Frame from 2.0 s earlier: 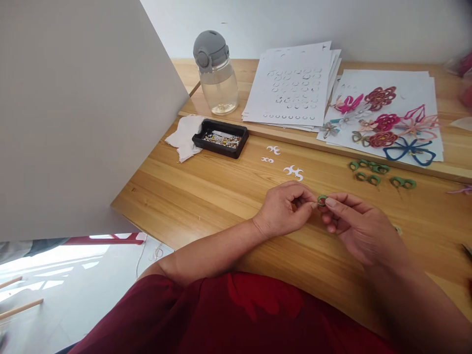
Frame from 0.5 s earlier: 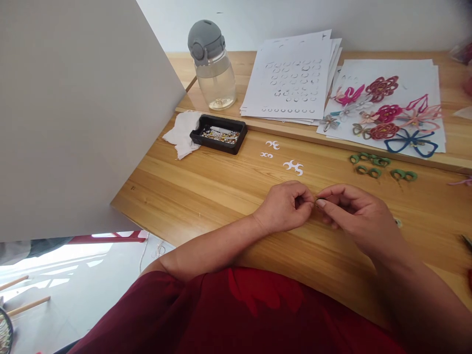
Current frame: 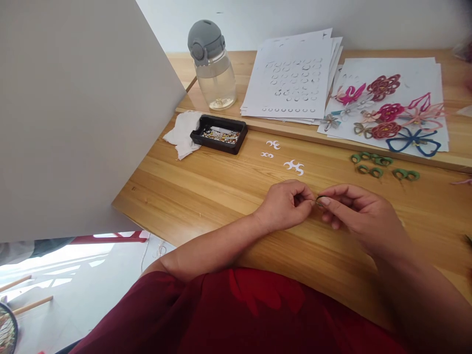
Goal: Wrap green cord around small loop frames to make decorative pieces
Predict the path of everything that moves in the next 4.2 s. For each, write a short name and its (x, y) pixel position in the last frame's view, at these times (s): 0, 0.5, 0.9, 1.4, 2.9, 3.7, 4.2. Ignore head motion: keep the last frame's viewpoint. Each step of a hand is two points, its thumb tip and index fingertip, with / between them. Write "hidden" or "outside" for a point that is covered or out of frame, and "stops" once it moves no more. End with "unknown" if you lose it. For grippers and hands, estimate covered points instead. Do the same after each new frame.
small green cord-wrapped loop: (320, 200) (323, 195) (323, 195) (318, 184) (321, 186) (318, 180) (323, 191)
left hand: (310, 202)/(310, 205) (313, 200)/(313, 204) (310, 201)/(312, 206) (313, 190)/(306, 193) (318, 195)/(307, 194) (322, 184)/(306, 189) (318, 199)/(311, 199)
right hand: (316, 198)/(320, 197) (320, 199)/(323, 194) (319, 200)/(323, 196) (319, 195)/(319, 192) (328, 193)/(324, 185) (325, 197)/(319, 197) (331, 193)/(327, 184)

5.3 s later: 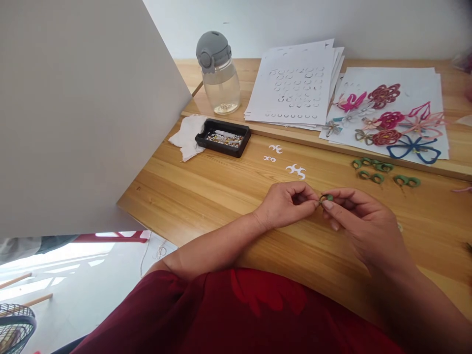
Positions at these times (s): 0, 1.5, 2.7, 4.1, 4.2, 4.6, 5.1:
small green cord-wrapped loop: (326, 199) (327, 200) (327, 185) (348, 233) (347, 235) (378, 276) (367, 271)
left hand: (321, 204)/(316, 205) (319, 204)/(315, 206) (337, 194)/(316, 195) (352, 251)/(330, 241) (340, 242)/(326, 239) (351, 268)/(349, 270) (343, 262)/(337, 262)

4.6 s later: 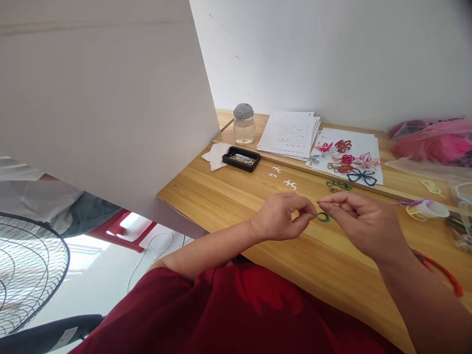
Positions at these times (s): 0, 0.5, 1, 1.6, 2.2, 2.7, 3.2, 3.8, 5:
small green cord-wrapped loop: (324, 217) (320, 218) (320, 221) (324, 214) (312, 205) (311, 206) (308, 207) (313, 220) (308, 215)
left hand: (312, 213)/(312, 218) (310, 215)/(308, 219) (310, 216)/(309, 220) (309, 213)/(309, 216) (302, 208)/(302, 210) (301, 208)/(300, 209) (300, 209)/(299, 212) (303, 216)/(302, 220) (300, 215)/(299, 218)
right hand: (321, 204)/(319, 205) (319, 209)/(317, 210) (319, 209)/(318, 214) (312, 208)/(316, 217) (306, 217)/(308, 226) (305, 216)/(306, 225) (304, 216)/(306, 225) (308, 208)/(309, 215) (308, 212)/(308, 218)

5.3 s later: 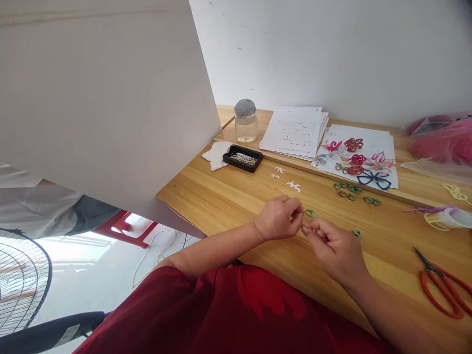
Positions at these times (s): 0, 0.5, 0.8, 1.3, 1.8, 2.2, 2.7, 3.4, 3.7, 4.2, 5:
small green cord-wrapped loop: (310, 213) (309, 217) (313, 213) (309, 212) (308, 216) (310, 216) (313, 203) (324, 204) (324, 212) stops
left hand: (300, 215)/(299, 216) (300, 219)/(300, 221) (302, 215)/(301, 217) (299, 215)/(298, 217) (299, 217)/(297, 219) (299, 216)/(298, 218) (305, 205)/(303, 206) (315, 205)/(316, 207) (319, 212)/(319, 214) (321, 212)/(319, 210) (325, 223)/(321, 210)
right hand: (307, 222)/(308, 231) (308, 226)/(309, 234) (307, 217)/(311, 227) (303, 222)/(306, 232) (306, 223)/(306, 231) (306, 222)/(307, 230) (301, 218)/(306, 227) (327, 212)/(325, 204) (323, 209)/(322, 216) (323, 209)/(323, 213) (325, 206)/(328, 211)

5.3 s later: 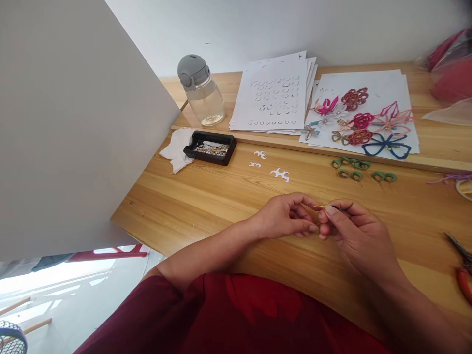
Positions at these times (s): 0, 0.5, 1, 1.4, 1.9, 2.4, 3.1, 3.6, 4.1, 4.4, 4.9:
small green cord-wrapped loop: (324, 207) (326, 208) (324, 211) (317, 213) (322, 210) (315, 211) (321, 209) hidden hidden hidden (324, 208)
left hand: (324, 230)/(320, 211) (314, 207)/(312, 209) (311, 206)/(307, 209) (308, 207)/(307, 213) (320, 209)/(310, 208) (318, 203)/(306, 210) (318, 211)/(313, 214) (301, 194)/(304, 188) (324, 200)/(321, 198) (337, 218)/(322, 214) (330, 211)/(313, 210)
right hand: (325, 207)/(328, 211) (320, 208)/(324, 213) (315, 211)/(322, 216) (312, 214)/(318, 219) (316, 212)/(321, 216) (313, 209)/(317, 213) (321, 207)/(324, 209) (323, 212)/(323, 209) (329, 211)/(331, 211) (329, 212)/(332, 211) (325, 211)/(329, 213)

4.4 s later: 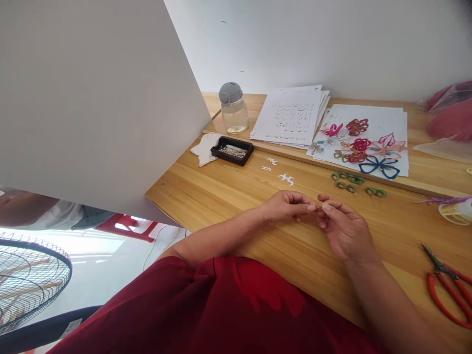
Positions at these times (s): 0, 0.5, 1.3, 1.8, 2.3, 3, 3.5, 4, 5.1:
small green cord-wrapped loop: hidden (317, 204) (328, 213) (328, 205) (326, 202) (322, 206) (321, 206) (319, 207) (314, 207)
left hand: (324, 208)/(316, 211) (320, 204)/(309, 206) (319, 201)/(310, 203) (320, 206)/(306, 208) (319, 217)/(322, 218) (322, 214)/(316, 217) (309, 227)/(310, 230) (322, 209)/(315, 202) (315, 208)/(311, 208)

